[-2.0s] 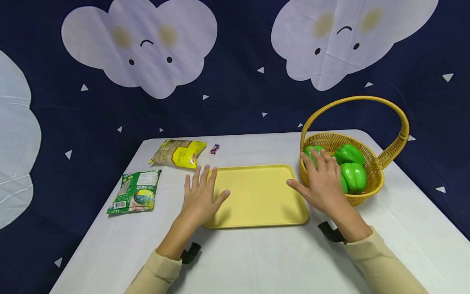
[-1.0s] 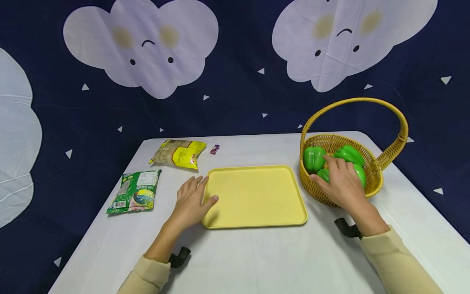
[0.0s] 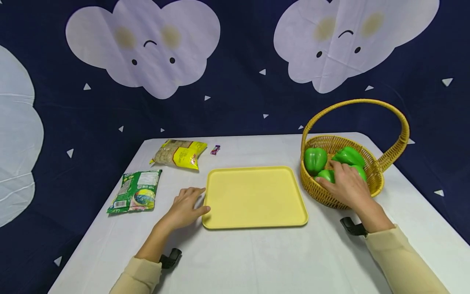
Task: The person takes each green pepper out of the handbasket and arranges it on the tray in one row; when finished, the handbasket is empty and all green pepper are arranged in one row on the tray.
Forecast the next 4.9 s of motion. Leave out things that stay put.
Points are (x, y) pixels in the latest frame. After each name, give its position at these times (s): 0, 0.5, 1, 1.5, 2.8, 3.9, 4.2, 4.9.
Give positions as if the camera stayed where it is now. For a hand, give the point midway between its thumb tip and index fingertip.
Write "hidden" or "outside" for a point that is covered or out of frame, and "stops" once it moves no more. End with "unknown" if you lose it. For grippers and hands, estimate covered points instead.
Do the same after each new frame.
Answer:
green bell pepper: (327, 178) (327, 178) (325, 178) (326, 179) (330, 177) (305, 170) (289, 174) (258, 182)
right hand: (326, 169) (324, 170) (322, 172) (322, 174) (327, 168) (306, 164) (291, 168) (262, 179)

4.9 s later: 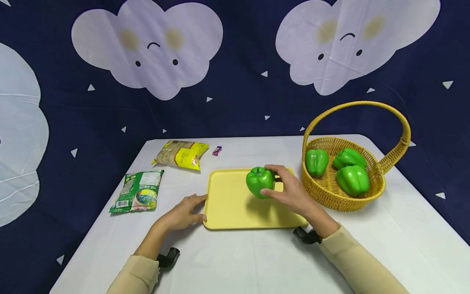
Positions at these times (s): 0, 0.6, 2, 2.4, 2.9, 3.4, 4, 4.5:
green bell pepper: (260, 182) (241, 188) (217, 194) stops
right hand: (264, 179) (245, 186) (222, 193) (219, 194) (219, 194) (222, 192) (243, 180) (274, 167)

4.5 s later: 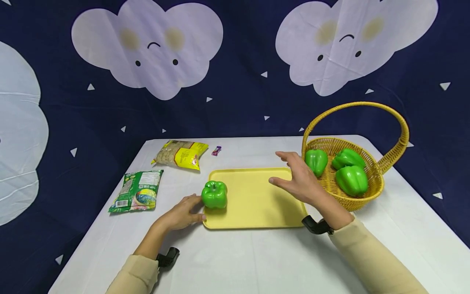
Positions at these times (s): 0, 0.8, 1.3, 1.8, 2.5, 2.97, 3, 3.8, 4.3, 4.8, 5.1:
right hand: (273, 166) (318, 158) (338, 158) (345, 160) (346, 166) (344, 170) (344, 170) (339, 172) (335, 171) (338, 173) (338, 169)

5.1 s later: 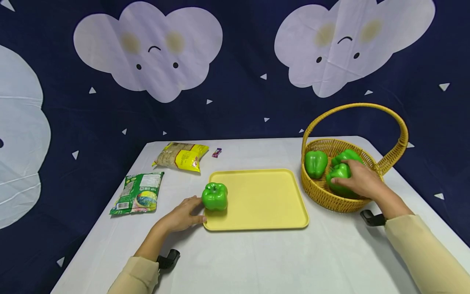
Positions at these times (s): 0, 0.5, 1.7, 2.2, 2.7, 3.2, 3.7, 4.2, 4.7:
green bell pepper: (340, 179) (338, 171) (295, 177) (279, 181) (262, 184) (250, 188) (246, 192) (242, 195) (241, 195)
right hand: (338, 170) (336, 163) (297, 173) (280, 178) (264, 181) (253, 185) (248, 190) (245, 192) (244, 192)

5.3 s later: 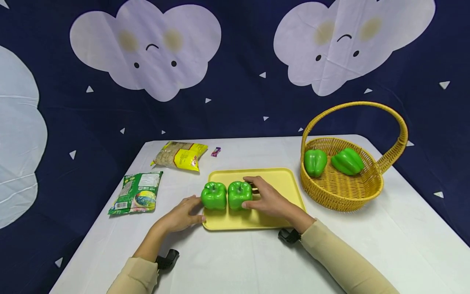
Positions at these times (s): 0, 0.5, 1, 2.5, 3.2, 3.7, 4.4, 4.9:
right hand: (244, 191) (251, 183) (273, 168) (322, 142) (320, 142) (317, 147) (318, 153) (317, 156)

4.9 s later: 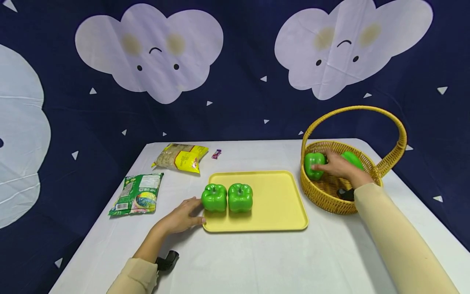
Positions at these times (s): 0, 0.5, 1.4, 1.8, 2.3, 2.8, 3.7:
green bell pepper: (315, 167) (315, 167) (316, 173) (317, 172) (320, 162) (322, 154) (315, 155)
right hand: (317, 159) (317, 160) (317, 166) (315, 161) (319, 152) (323, 147) (315, 150)

